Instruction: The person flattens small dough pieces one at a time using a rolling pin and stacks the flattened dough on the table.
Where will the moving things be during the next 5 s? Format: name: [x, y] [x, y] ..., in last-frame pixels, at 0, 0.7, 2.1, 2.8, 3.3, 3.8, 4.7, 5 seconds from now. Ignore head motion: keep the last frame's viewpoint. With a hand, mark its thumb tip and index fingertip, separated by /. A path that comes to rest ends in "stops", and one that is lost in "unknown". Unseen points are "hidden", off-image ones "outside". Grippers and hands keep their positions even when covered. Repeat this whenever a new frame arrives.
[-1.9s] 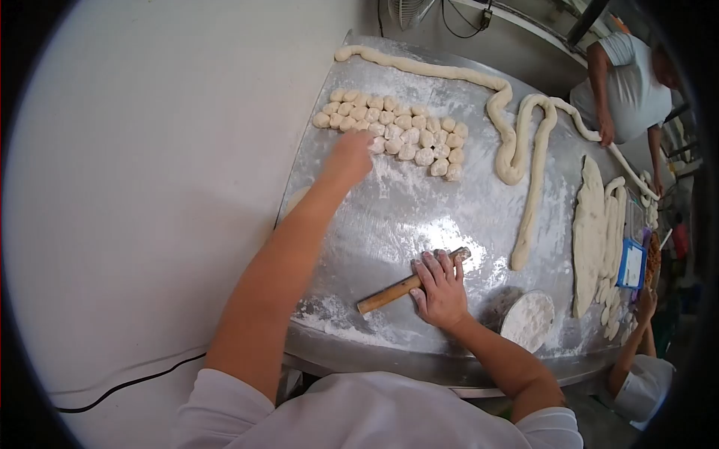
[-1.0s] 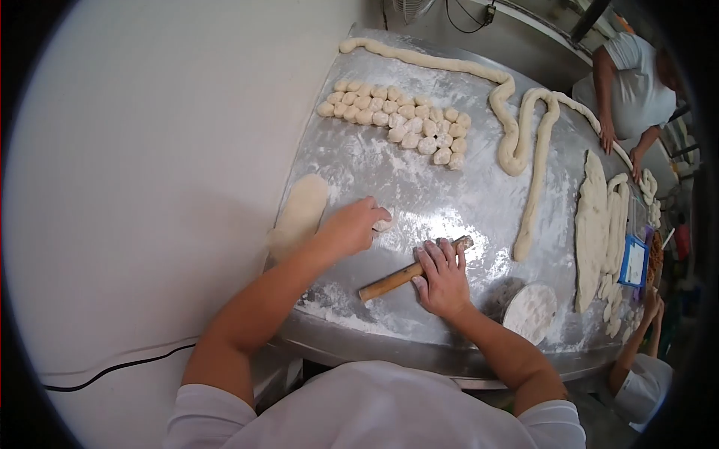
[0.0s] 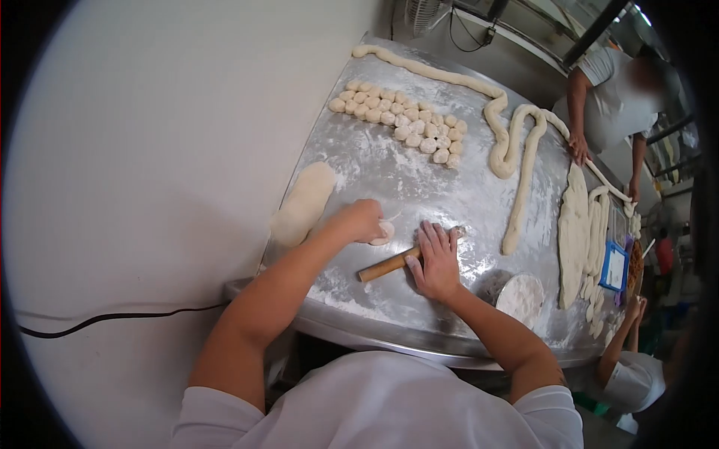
wooden rolling pin: [411, 256] [410, 256] [397, 231] [382, 204] [408, 258] [384, 219] [404, 245] [405, 244]
small dough piece: [381, 231] [378, 225] [367, 224] [364, 222] [377, 225] [365, 223] [315, 186] hidden
left hand: [384, 231]/[377, 220] [374, 231]/[370, 231] [364, 219]/[349, 217] [354, 210]/[346, 207] [371, 224]/[361, 224] [353, 217]/[347, 212] [315, 200]/[312, 194] [387, 149]/[394, 138]
right hand: [410, 259]/[421, 230] [412, 254]/[415, 228] [387, 210]/[400, 184] [360, 165]/[378, 141] [412, 268]/[415, 241] [370, 186]/[385, 160] [405, 248]/[407, 226] [404, 248]/[408, 225]

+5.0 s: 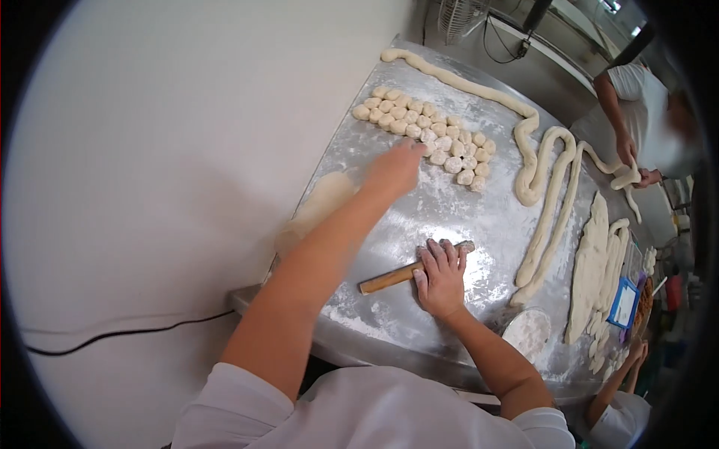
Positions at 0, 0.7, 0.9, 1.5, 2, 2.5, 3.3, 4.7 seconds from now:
wooden rolling pin: [418, 268] [416, 268] [416, 269] [415, 269] [400, 223] [398, 243] [394, 214] [408, 250]
small dough piece: [428, 148] [399, 188] [390, 225] [399, 223] [378, 234] [371, 242] [373, 225] [377, 246]
left hand: [410, 166]/[418, 154] [390, 197]/[398, 184] [390, 229]/[390, 214] [410, 209]/[400, 203] [380, 223]/[368, 223] [378, 239]/[359, 235] [371, 218]/[361, 215] [378, 242]/[366, 239]
right hand: [417, 272]/[423, 248] [416, 272]/[422, 249] [416, 272]/[422, 249] [416, 272]/[422, 249] [383, 176]/[405, 150] [389, 221]/[402, 192] [371, 174]/[387, 145] [397, 224]/[415, 197]

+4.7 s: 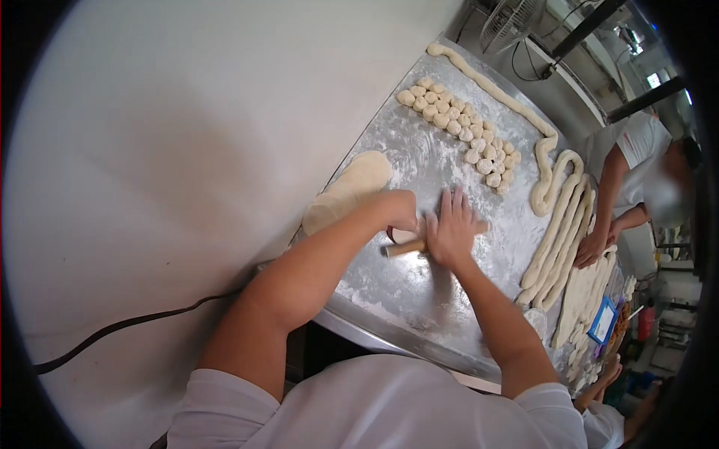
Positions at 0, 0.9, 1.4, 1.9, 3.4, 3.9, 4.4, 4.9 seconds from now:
wooden rolling pin: [437, 240] [433, 229] [435, 209] [441, 264] stops
small dough piece: [406, 232] [404, 217] [412, 220] [396, 209] hidden hidden hidden hidden
small dough piece: [472, 156] [472, 156] [472, 156] [472, 156] [446, 206] [438, 216] [442, 213] [446, 211]
left hand: [411, 228]/[398, 224] [412, 210]/[405, 206] [410, 212]/[410, 205] [402, 211]/[403, 195] [443, 208]/[445, 196] [469, 192]/[458, 189] [466, 211]/[453, 209] [474, 192]/[458, 191]
right hand: [431, 214]/[450, 190] [433, 208]/[450, 187] [430, 170]/[448, 144] [440, 273]/[447, 251] stops

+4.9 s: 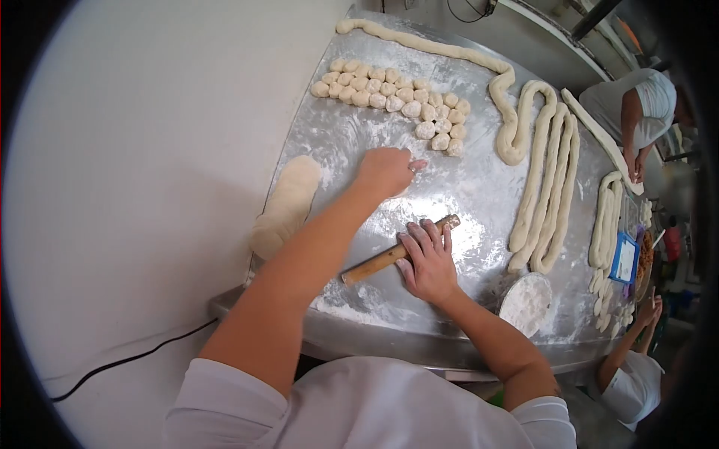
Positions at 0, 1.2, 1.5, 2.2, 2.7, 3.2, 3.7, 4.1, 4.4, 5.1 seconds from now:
wooden rolling pin: [401, 250] [413, 252] [389, 216] [396, 230] [384, 199] [413, 258] [399, 246] [386, 204] [402, 252] [389, 234]
small dough piece: [395, 192] [374, 244] [366, 235] [367, 222] [363, 211] [370, 233] [369, 221] [359, 214] [366, 223] [355, 224]
left hand: [417, 163]/[401, 167] [373, 242]/[360, 241] [369, 214]/[357, 215] [367, 212]/[356, 211] [360, 206]/[350, 203] [372, 231]/[368, 221] [370, 206]/[363, 202] [360, 206]/[349, 202] [361, 225]/[349, 219] [354, 216]/[340, 220]
right hand: [401, 261]/[404, 235] [406, 247]/[412, 216] [360, 171]/[377, 141] [379, 202]/[394, 172] [356, 157]/[377, 125] [419, 261]/[423, 231] [400, 238]/[408, 207] [363, 169]/[382, 136] [406, 256]/[408, 226] [382, 217]/[390, 185]

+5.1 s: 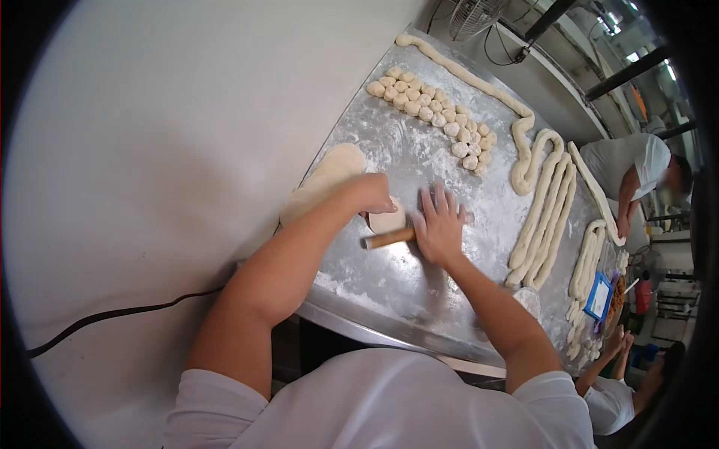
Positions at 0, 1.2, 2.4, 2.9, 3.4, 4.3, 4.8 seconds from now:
wooden rolling pin: [418, 231] [409, 220] [424, 244] [428, 242] [425, 242] [434, 261] [428, 244]
small dough piece: [386, 218] [383, 210] [318, 205] hidden hidden hidden hidden
small dough piece: [460, 149] [460, 149] [460, 149] [467, 147] [428, 187] [404, 245] [399, 230]
left hand: [390, 209]/[375, 211] [375, 205]/[364, 205] [321, 191]/[320, 188] [460, 157]/[467, 148] [433, 185]/[430, 175] [410, 248]/[400, 239] [406, 220]/[396, 219]
right hand: [416, 215]/[426, 189] [407, 201]/[420, 174] [423, 253]/[430, 225] [423, 252]/[429, 225] [423, 251]/[429, 224] [426, 257]/[441, 230] [422, 224]/[431, 200]

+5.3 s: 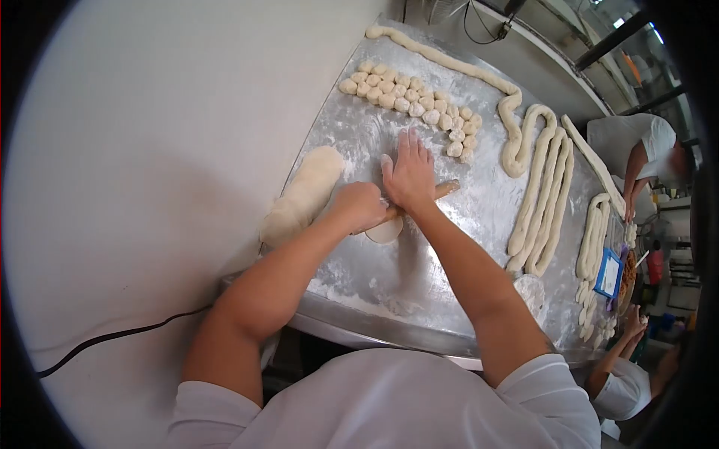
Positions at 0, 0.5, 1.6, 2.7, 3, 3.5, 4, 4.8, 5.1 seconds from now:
wooden rolling pin: [406, 208] [411, 221] [417, 248] [407, 216] [423, 254] [420, 250] [420, 250] [415, 235] [415, 235]
small dough piece: [384, 227] [384, 218] [377, 220] [386, 225] [396, 223] [282, 237] [284, 237] [286, 237] hidden
left hand: [387, 211]/[371, 206] [382, 219]/[366, 219] [372, 219]/[359, 216] [378, 215]/[366, 208] [403, 222]/[399, 214] [278, 235]/[279, 226] [278, 222]/[280, 221] [292, 203]/[296, 191] [278, 222]/[277, 214]
right hand: [387, 161]/[405, 136] [396, 190]/[413, 163] [418, 253]/[422, 225] [404, 176]/[423, 151] [430, 256]/[436, 232] [428, 249]/[434, 227] [428, 249]/[435, 227] [383, 206]/[389, 180] [308, 164]/[320, 144]

